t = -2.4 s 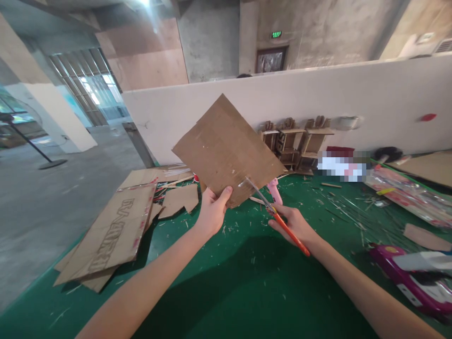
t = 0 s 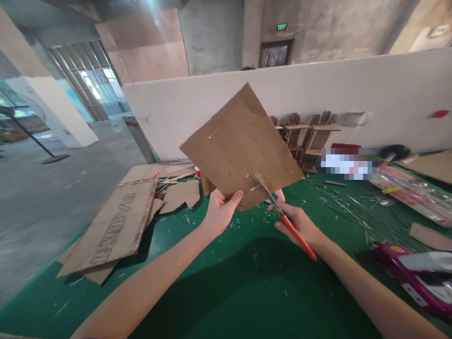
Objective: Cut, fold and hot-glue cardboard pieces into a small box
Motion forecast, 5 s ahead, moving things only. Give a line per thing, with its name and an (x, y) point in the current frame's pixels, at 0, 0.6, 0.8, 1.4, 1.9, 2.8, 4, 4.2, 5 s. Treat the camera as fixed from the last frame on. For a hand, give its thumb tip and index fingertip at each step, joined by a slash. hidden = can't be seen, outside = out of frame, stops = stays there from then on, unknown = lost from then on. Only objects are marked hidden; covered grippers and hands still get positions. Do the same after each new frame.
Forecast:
large brown cardboard sheet: (242, 147) (242, 146) (246, 149) (244, 148) (240, 149) (231, 151) hidden hidden (226, 163)
scissors with orange and yellow handles: (281, 214) (281, 213) (281, 214) (279, 213) (278, 211) (272, 212) (321, 184) (307, 197) (311, 197)
left hand: (243, 191)/(241, 178) (244, 191)/(243, 180) (246, 192)/(245, 183) (244, 193)/(242, 181) (243, 192)/(239, 180) (224, 172)/(221, 166) unknown
right hand: (274, 222)/(265, 205) (273, 225)/(269, 214) (274, 229)/(266, 208) (275, 219)/(278, 222) (274, 218)/(279, 223) (266, 224)/(265, 217) (305, 188)/(319, 186) (305, 204)/(321, 193) (307, 199)/(302, 189)

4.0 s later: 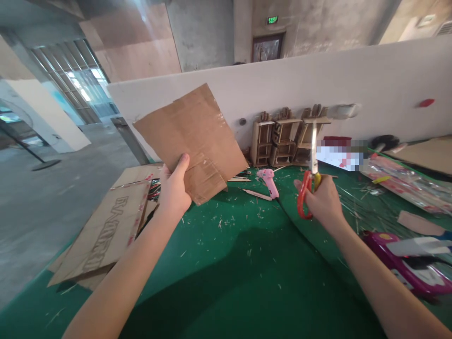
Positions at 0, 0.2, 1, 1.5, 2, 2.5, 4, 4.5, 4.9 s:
large brown cardboard sheet: hidden hidden (215, 161) (256, 196) (256, 198) (255, 200) (264, 188) stops
scissors with orange and yellow handles: (311, 177) (299, 191) (303, 191) (306, 203) stops
right hand: (296, 182)/(310, 180) (297, 198)/(313, 186) (300, 193)/(295, 184) (265, 210)/(258, 200) (266, 204)/(262, 200) (268, 211)/(259, 206) (271, 197)/(263, 196) stops

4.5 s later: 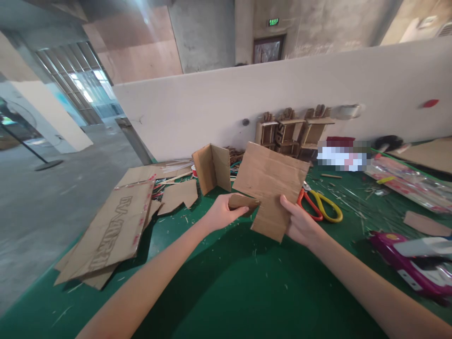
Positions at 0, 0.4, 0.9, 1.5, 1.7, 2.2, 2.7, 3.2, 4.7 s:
large brown cardboard sheet: (271, 186) (272, 186) (274, 186) (279, 181) (276, 184) (279, 181) (283, 180) (279, 180) (287, 187)
small cardboard square: (244, 202) (245, 202) (250, 205) (252, 205) (248, 201) (250, 198) (250, 194) (248, 195) (250, 225)
left hand: (250, 209)/(250, 205) (248, 207)/(256, 201) (247, 213)/(260, 197) (250, 202)/(250, 199) (248, 200)/(244, 194) (247, 198)/(244, 196) (255, 209)/(250, 193) (255, 209)/(252, 190) (253, 221)/(252, 197)
right hand: (277, 195)/(270, 193) (278, 195)/(271, 193) (278, 194)/(270, 191) (282, 193)/(275, 189) (281, 193)/(275, 190) (285, 190)/(277, 187) (286, 191)/(281, 187) (283, 192)/(277, 189) (295, 193)/(280, 191)

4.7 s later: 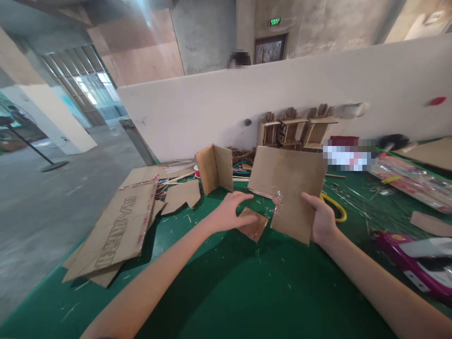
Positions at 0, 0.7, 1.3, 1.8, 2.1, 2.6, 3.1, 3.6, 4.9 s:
large brown cardboard sheet: (290, 186) (257, 170) (178, 221) (205, 244) stops
small cardboard square: (253, 224) (251, 223) (253, 223) (259, 216) (257, 221) stops
V-shaped cardboard box walls: (214, 168) (214, 168) (214, 168) (214, 168) (214, 168) (213, 162) (199, 171) (181, 182) (233, 150)
pink hot glue gun: hidden hidden (277, 180) (277, 180) (277, 180) (277, 180) (277, 181) (274, 179) (245, 186)
left hand: (256, 220)/(254, 197) (230, 179)/(227, 176) (168, 240)/(168, 231) (224, 277)/(227, 264) (214, 200)/(209, 187) (206, 169)/(204, 171) unknown
right hand: (298, 193)/(282, 191) (304, 183)/(274, 190) (263, 231)/(256, 214) (268, 218)/(261, 206) (267, 221)/(259, 212) (283, 199)/(282, 187) (280, 196)/(284, 182) (276, 190)/(276, 183) (232, 195)/(236, 188)

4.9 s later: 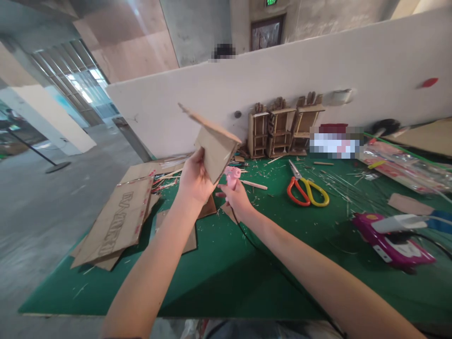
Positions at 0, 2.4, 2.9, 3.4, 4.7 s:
V-shaped cardboard box walls: (213, 143) hidden (217, 179) stops
pink hot glue gun: (232, 177) (253, 208) (253, 208) (252, 208) (247, 215)
right hand: (220, 186)/(224, 179) (250, 217)/(262, 223) (249, 215)/(261, 223) (248, 217)/(261, 224) (243, 226)/(250, 226)

